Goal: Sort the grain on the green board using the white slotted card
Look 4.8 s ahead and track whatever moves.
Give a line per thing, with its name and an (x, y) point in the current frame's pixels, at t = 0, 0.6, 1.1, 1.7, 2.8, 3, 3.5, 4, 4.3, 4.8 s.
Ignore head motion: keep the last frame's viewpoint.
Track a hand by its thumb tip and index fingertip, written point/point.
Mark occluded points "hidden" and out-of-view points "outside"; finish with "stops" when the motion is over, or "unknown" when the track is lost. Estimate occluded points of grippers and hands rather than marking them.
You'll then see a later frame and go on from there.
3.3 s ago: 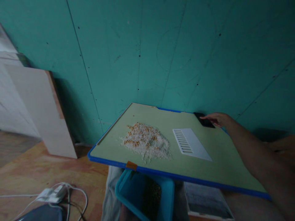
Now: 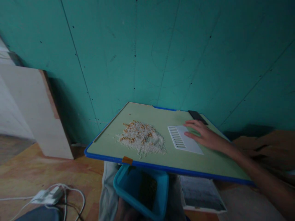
white slotted card: (185, 139) (186, 161) (202, 129) (173, 138) (177, 141) (180, 141) (184, 143) (176, 141) stops
right hand: (183, 132)/(183, 126) (190, 184)/(181, 166) (177, 153)/(184, 134) (178, 147)/(182, 146) (182, 148)/(188, 141) (184, 149)/(192, 142) (188, 149)/(195, 146) (180, 149)/(186, 143) stops

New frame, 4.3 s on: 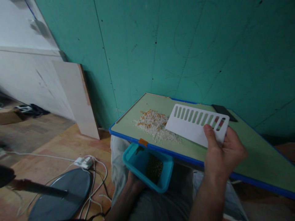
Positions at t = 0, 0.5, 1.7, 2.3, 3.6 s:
white slotted card: (196, 125) (196, 126) (189, 130) (184, 131) (190, 125)
right hand: (204, 124)/(210, 121) (203, 124)/(211, 120) (197, 126)/(203, 122) (193, 128)/(197, 127) (200, 124)/(203, 124)

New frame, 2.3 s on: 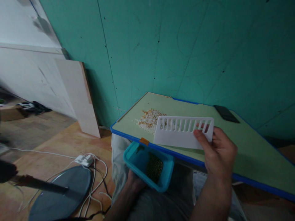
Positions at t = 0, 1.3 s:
white slotted card: (183, 132) (190, 126)
right hand: (192, 129)/(197, 128) (199, 125)/(202, 126)

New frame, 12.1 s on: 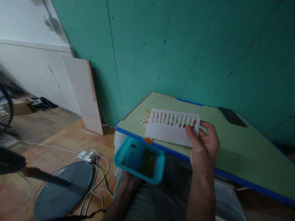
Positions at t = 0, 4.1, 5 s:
white slotted card: (172, 127) (180, 126) (175, 126)
right hand: (184, 125)/(195, 125) (191, 124)/(202, 124) (187, 124)/(197, 124)

